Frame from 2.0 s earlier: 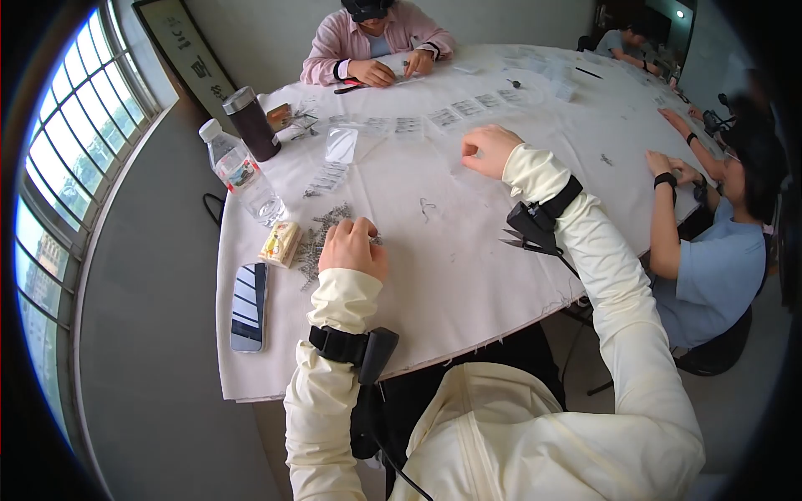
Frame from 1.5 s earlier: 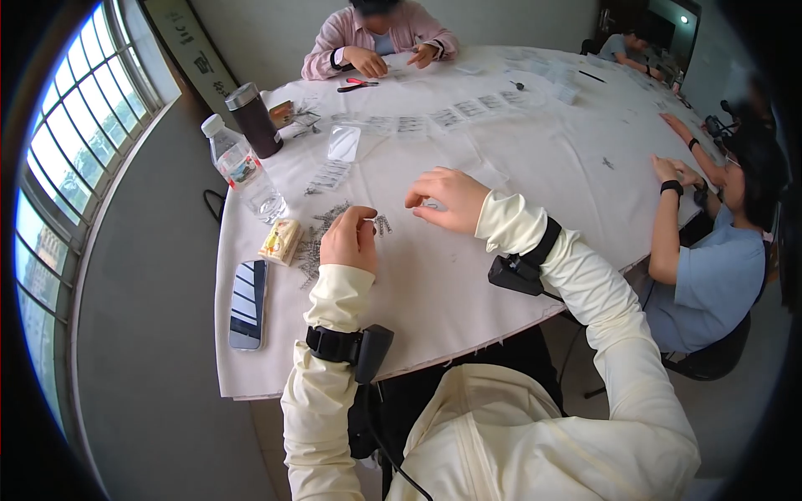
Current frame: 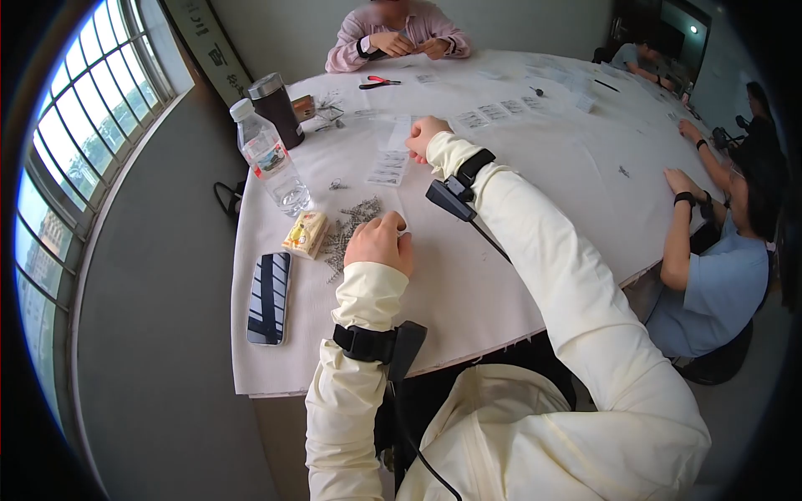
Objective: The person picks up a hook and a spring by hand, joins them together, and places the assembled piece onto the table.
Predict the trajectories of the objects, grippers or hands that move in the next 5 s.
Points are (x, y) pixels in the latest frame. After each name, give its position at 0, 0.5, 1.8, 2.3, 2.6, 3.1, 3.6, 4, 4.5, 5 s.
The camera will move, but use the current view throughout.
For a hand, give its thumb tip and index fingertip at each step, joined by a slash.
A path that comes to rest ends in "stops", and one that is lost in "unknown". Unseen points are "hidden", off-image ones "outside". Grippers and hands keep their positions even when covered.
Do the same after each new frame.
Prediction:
clear packet of hooks: (390, 167) (427, 162) (421, 186) stops
empty clear plastic packet: (400, 133) hidden (513, 176) (513, 176) (509, 182) (529, 178) (519, 156) stops
small metal coil spring: hidden hidden hidden hidden hidden (424, 218) (456, 229) (455, 231) (464, 224) (424, 245)
small metal coil spring: hidden hidden hidden hidden hidden (426, 221) (469, 254) stops
left hand: (404, 237)/(398, 229) (402, 230)/(399, 225) (401, 240)/(398, 233) (405, 240)/(399, 233) (407, 241)/(403, 234) (410, 216)/(408, 214) (442, 225)/(445, 216) (443, 228)/(443, 221) (447, 229)/(449, 215) (411, 238)/(418, 225)
right hand: (408, 143)/(413, 146) (441, 153)/(443, 144) (621, 148)/(619, 151) (618, 135)/(628, 135) (502, 200)/(500, 173) (527, 190)/(529, 174) (468, 239)/(463, 221) (467, 231)/(465, 220) (474, 228)/(472, 204) (486, 216)/(486, 210)

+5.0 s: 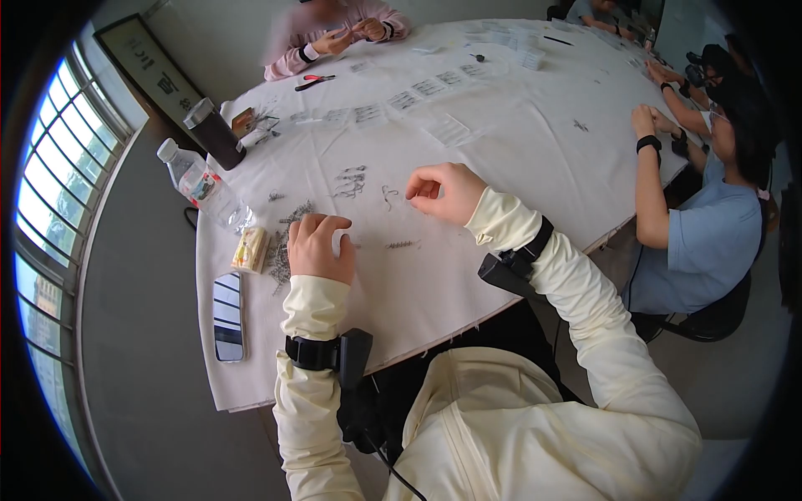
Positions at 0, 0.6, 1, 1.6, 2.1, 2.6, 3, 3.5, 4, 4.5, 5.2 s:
metal fishing hook: (390, 197) (388, 198) (388, 199) (393, 193) (398, 202) (396, 212) (388, 219) (389, 220) (388, 222) (392, 222) (381, 227)
small metal coil spring: (352, 244) (377, 215) (361, 212) (383, 221) (373, 215) (369, 215) (374, 214) (378, 215) (379, 219) stops
left hand: (338, 239)/(343, 225) (377, 224)/(375, 203) (355, 216)/(356, 202) (380, 232)/(379, 218) (367, 225)/(375, 213) (367, 226)/(367, 214) (369, 227)/(371, 213) (372, 228)/(374, 216) (372, 231)/(373, 219) (374, 234)/(381, 219) (376, 227)/(378, 225)
right hand: (413, 202)/(413, 195) (382, 214)/(381, 221) (397, 206)/(382, 201) (392, 181)/(387, 177) (400, 183)/(390, 167) (394, 200)/(385, 172) (388, 211)/(384, 180) (390, 213)/(382, 181) (389, 219)/(382, 212) (392, 211)/(386, 207) (390, 219)/(384, 212)

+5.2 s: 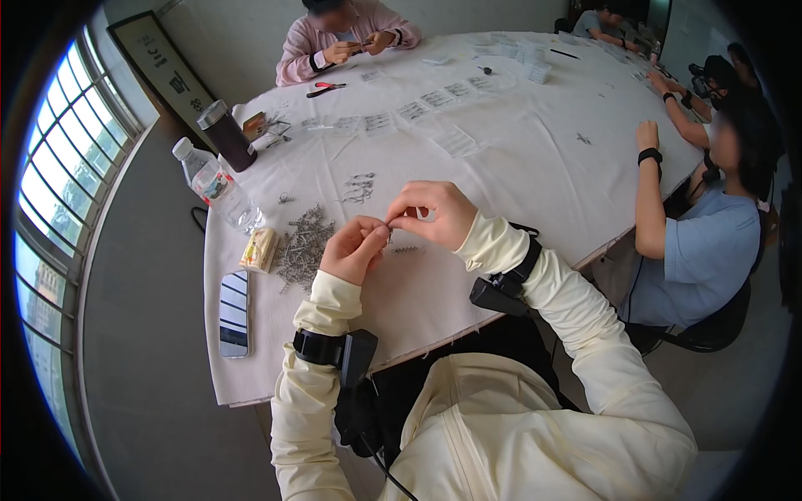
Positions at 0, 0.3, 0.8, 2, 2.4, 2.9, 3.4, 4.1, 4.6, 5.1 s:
left hand: (383, 231)/(385, 230) (386, 234)/(385, 234) (389, 234)/(388, 234) (388, 233)/(382, 230) (383, 231)/(381, 228) (376, 227)/(377, 226) (375, 224)/(377, 224) (382, 227)/(384, 228) (367, 221)/(368, 221) (367, 221)/(371, 219)
right hand: (397, 224)/(392, 218) (395, 224)/(390, 218) (396, 224)/(395, 221) (396, 228)/(396, 223) (397, 227)/(397, 221) (395, 228)/(395, 222) (390, 225)/(391, 221) (390, 223)/(393, 227) (387, 239)/(390, 227) (387, 238)/(390, 225)

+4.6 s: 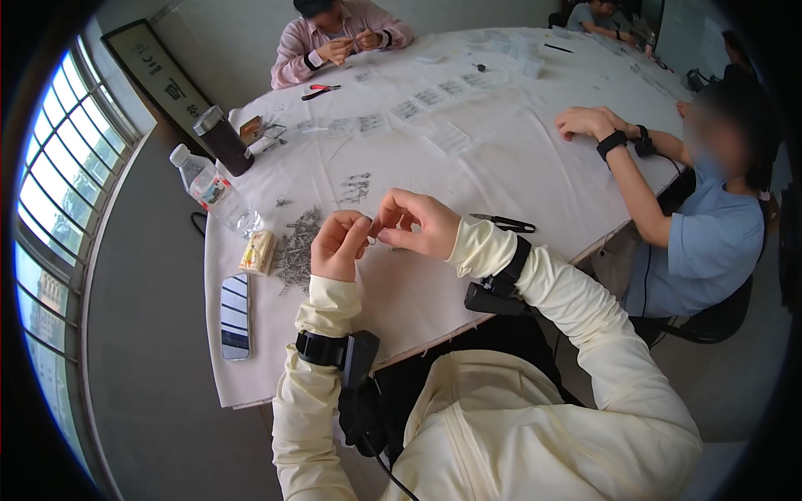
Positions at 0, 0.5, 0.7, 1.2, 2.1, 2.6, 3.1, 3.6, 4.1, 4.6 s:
metal fishing hook: (372, 238) (377, 238) (385, 236) (381, 234) (380, 239) (380, 220) (381, 219) (381, 220) (384, 223) (385, 225)
left hand: (362, 221)/(364, 221) (362, 221)/(366, 219) (367, 223)/(369, 221) (353, 222)/(357, 222) (358, 225)/(361, 224) (362, 223)/(365, 219) (376, 223)/(377, 222) stops
right hand: (383, 238)/(385, 226) (382, 237)/(385, 224) (392, 229)/(390, 220) (394, 247)/(388, 232) (394, 240)/(390, 234) (393, 221)/(398, 211) (390, 215)/(393, 214) (394, 222)/(399, 216) (397, 230)/(402, 225) (394, 232)/(401, 223)

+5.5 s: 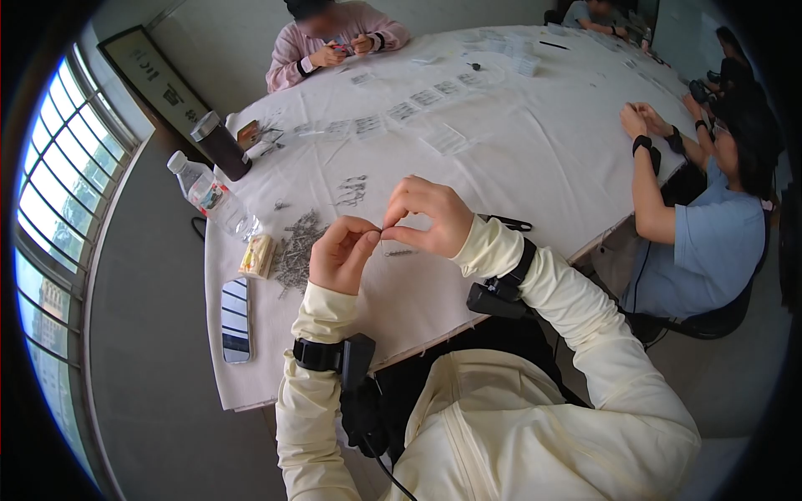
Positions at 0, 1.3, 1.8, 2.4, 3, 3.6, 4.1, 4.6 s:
left hand: (374, 234)/(374, 234) (364, 229)/(366, 226) (357, 226)/(361, 226) (365, 226)/(368, 227) (368, 226)/(373, 221) (365, 229)/(371, 217) (362, 229)/(368, 221) (365, 236)/(372, 231)

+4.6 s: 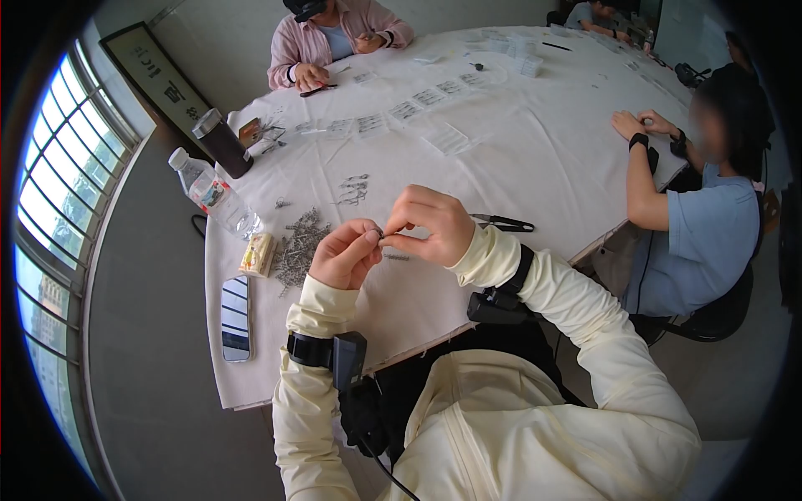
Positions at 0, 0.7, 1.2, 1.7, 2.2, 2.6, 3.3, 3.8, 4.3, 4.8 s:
metal fishing hook: (380, 235) (385, 249) (386, 251) (385, 246) (382, 241) (380, 240) (390, 236) (383, 230) stops
small metal coil spring: (378, 234) (385, 252) (386, 253) (385, 248) (381, 241) (379, 240) (388, 236) (382, 228) stops
left hand: (368, 235)/(374, 230) (376, 249)/(390, 246) (376, 247)/(386, 252) (374, 251)/(382, 241) (371, 243)/(374, 242) (367, 238)/(372, 239) (384, 244)/(381, 236) (374, 232)/(374, 229) (371, 229)/(374, 228) (380, 235)/(380, 231)
right hand: (388, 238)/(397, 232) (393, 252)/(382, 244) (398, 251)/(397, 247) (400, 238)/(397, 234) (399, 236)/(397, 232) (396, 239)/(393, 233) (401, 234)/(398, 231) (390, 230)/(390, 227) (392, 228)/(396, 220) (393, 225)/(396, 217)

